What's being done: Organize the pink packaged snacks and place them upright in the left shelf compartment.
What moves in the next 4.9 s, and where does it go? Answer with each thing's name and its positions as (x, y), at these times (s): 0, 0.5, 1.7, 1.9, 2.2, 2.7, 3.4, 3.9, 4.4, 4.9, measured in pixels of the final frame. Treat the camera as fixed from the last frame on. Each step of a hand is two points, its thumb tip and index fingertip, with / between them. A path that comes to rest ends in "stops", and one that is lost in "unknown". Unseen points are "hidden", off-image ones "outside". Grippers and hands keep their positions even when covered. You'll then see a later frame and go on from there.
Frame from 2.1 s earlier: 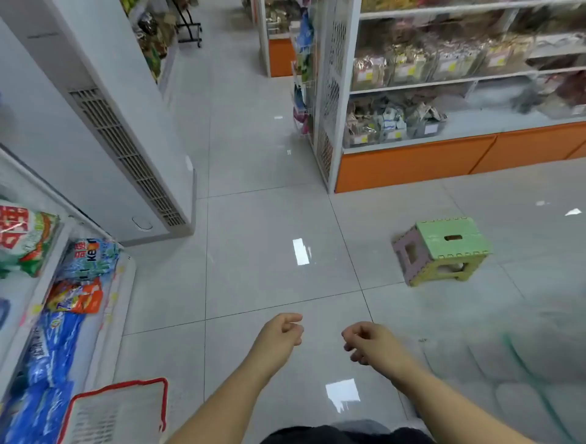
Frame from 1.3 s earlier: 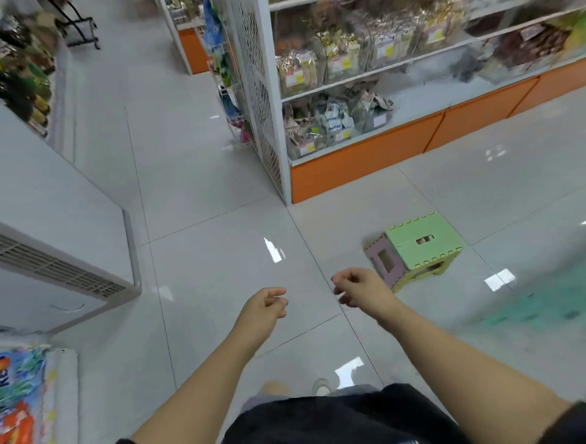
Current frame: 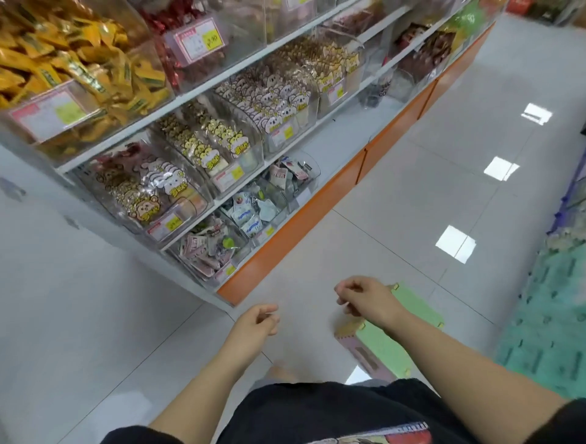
pink and white snack packet: hidden (299, 169) (299, 169) (299, 169) (299, 169) (299, 169) (308, 161) (325, 164) (320, 163) (317, 166)
left hand: (276, 315)/(280, 307) (275, 207)/(278, 204) (299, 165)/(300, 161) (295, 166)/(296, 166) (297, 167)/(295, 167) (300, 175)/(297, 169) (303, 158)/(303, 156) (304, 170)/(303, 166) (288, 168)/(282, 166) (277, 171)/(274, 170)
right hand: (338, 288)/(336, 294) (324, 207)/(320, 209) (324, 132)/(325, 138) (320, 139)/(322, 144) (315, 152)/(315, 155) (314, 163)/(306, 160) (318, 170)/(307, 154) (323, 158)/(321, 158) (319, 157)/(317, 156) (315, 160)/(314, 160)

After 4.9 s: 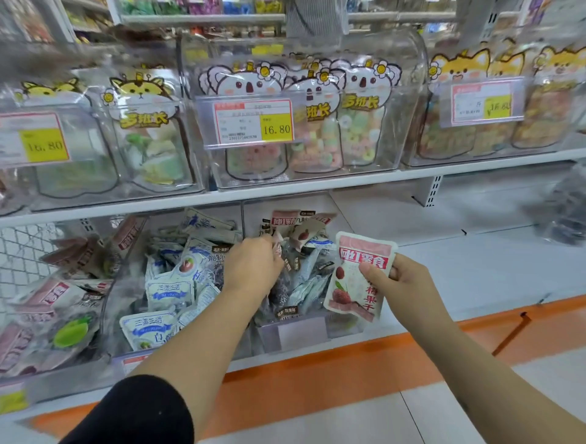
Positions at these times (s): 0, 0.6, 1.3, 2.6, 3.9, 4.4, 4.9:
pink and white snack packet: (360, 276) (368, 294) (413, 264) (93, 312) (2, 326) stops
pink and white snack packet: (277, 245) (346, 255) (419, 222) (85, 260) hidden (43, 297) hidden
pink and white snack packet: (309, 230) (309, 230) (316, 225) (31, 283) (86, 267) stops
pink and white snack packet: (285, 221) (285, 221) (285, 221) (285, 221) (284, 220) (289, 228) (117, 292)
left hand: (274, 247)/(273, 244) (336, 264)/(348, 254) (319, 231)/(314, 231) outside (265, 218)/(274, 207) (257, 220)/(267, 212) (110, 275)/(75, 248)
right hand: (363, 261)/(359, 260) (367, 278)/(359, 276) (414, 245)/(410, 254) (94, 281)/(105, 307) (293, 222)/(292, 200) (306, 232)/(295, 225) (199, 293)/(181, 284)

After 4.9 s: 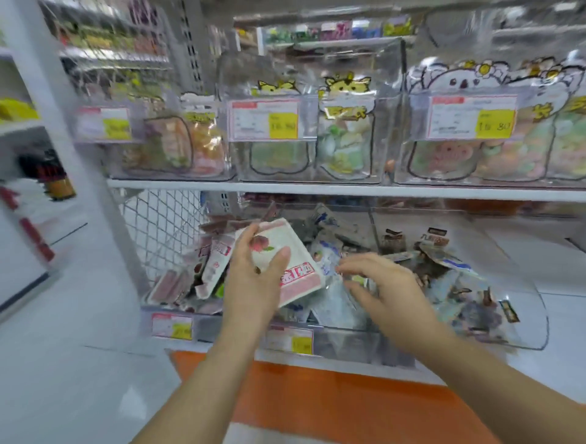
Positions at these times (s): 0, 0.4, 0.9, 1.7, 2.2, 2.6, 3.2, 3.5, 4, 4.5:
pink and white snack packet: (282, 261) (199, 235) (200, 250) (216, 259) stops
blue and white plum packet: (449, 260) (449, 260) (449, 260) (416, 247) (425, 259) (376, 250) (378, 260) (407, 264) (289, 240) (302, 254)
blue and white plum packet: hidden hidden hidden hidden hidden (437, 254) (470, 302) (438, 309) (313, 252) (343, 281)
left hand: (283, 244)/(262, 215) (205, 234)/(187, 209) (275, 232)/(265, 215) (396, 275)/(379, 238) (420, 273)/(414, 263) (380, 260)/(376, 258) (384, 269)/(384, 254) (439, 295)/(429, 276) (315, 255)/(288, 236) (328, 273)/(327, 260)
right hand: (347, 281)/(333, 268) (309, 270)/(295, 267) (388, 244)/(377, 241) (442, 234)/(437, 234) (474, 236)/(464, 237) (436, 261)/(441, 250) (484, 253)/(488, 256) (434, 252)/(444, 257) (450, 284)/(441, 286) (451, 287)/(442, 291)

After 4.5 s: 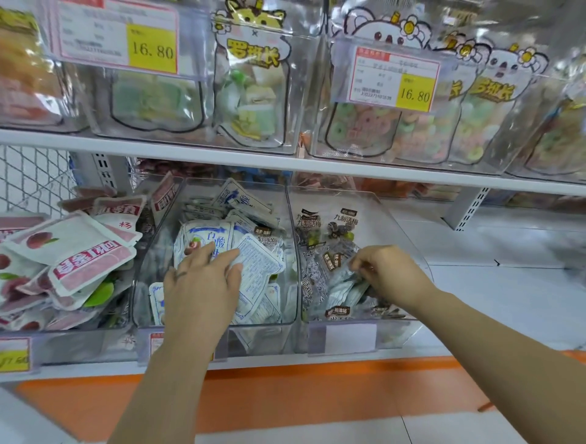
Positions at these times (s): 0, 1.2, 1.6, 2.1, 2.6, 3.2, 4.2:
blue and white plum packet: hidden (288, 233) (279, 232) (269, 228) (172, 228) (203, 239) (194, 237)
blue and white plum packet: (346, 288) (346, 295) (342, 292) (363, 281) (270, 232) (243, 211) (242, 201)
left hand: (237, 261)/(236, 246) (289, 247)/(289, 232) (279, 245)/(277, 232) (270, 242)/(269, 229) (187, 244)/(174, 218) (195, 257)/(206, 233) (217, 274)/(229, 250)
right hand: (361, 268)/(353, 273) (362, 295)/(344, 283) (344, 281)/(338, 280) (375, 268)/(380, 268) (292, 218)/(298, 226) (261, 207)/(265, 194) (248, 234)/(255, 229)

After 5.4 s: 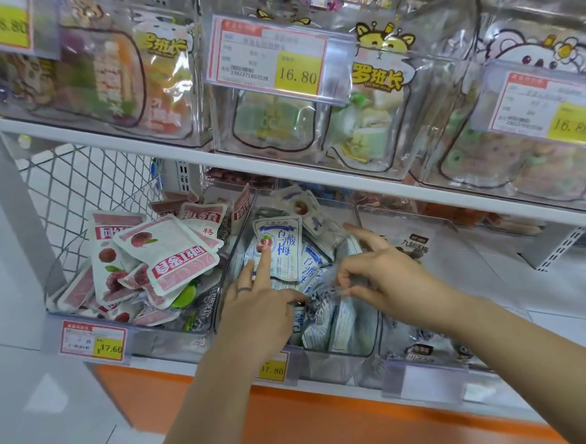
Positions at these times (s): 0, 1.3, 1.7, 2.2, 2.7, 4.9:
clear packet with green plum picture: (322, 291) (415, 295) (461, 327) stops
clear packet with green plum picture: hidden (331, 245) (431, 268) (420, 274) hidden (426, 285)
left hand: (290, 295)/(310, 284) (317, 233)/(326, 233) (436, 243)/(449, 247) (388, 252)/(405, 238) (297, 281)/(281, 249) (276, 262)/(291, 248)
right hand: (340, 293)/(347, 290) (441, 262)/(459, 267) (459, 291)/(471, 297) (455, 268)/(464, 273) (325, 278)/(318, 258) (330, 333)/(297, 326)

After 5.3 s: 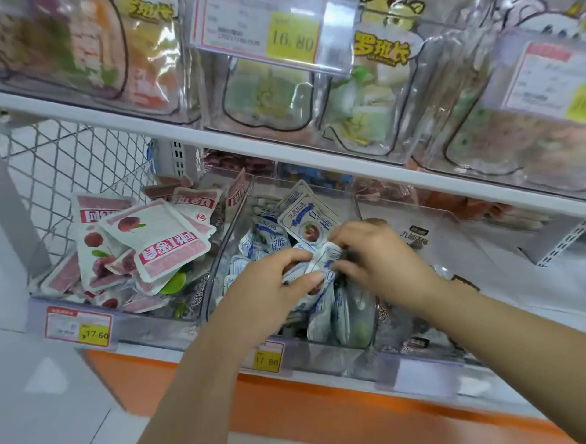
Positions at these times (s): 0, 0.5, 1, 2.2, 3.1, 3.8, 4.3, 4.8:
pink and white snack packet: (156, 237) (156, 237) (156, 237) (156, 237) (156, 237) (156, 237) (156, 237) (132, 229)
blue and white plum packet: (310, 227) (310, 227) (310, 227) (310, 227) (310, 236) (287, 262) hidden hidden
left hand: (321, 271)/(317, 250) (331, 253)/(335, 234) (311, 268)/(300, 273) (294, 294)/(291, 294) (283, 317)/(304, 290) (291, 232)/(285, 232) (225, 263)/(239, 264) (137, 287)/(145, 236)
right hand: (330, 271)/(333, 253) (350, 278)/(345, 261) (352, 280)/(346, 274) (317, 276)/(323, 278) (331, 209)/(336, 210) (301, 295)/(307, 272) (320, 272)/(328, 277) (178, 278)/(151, 246)

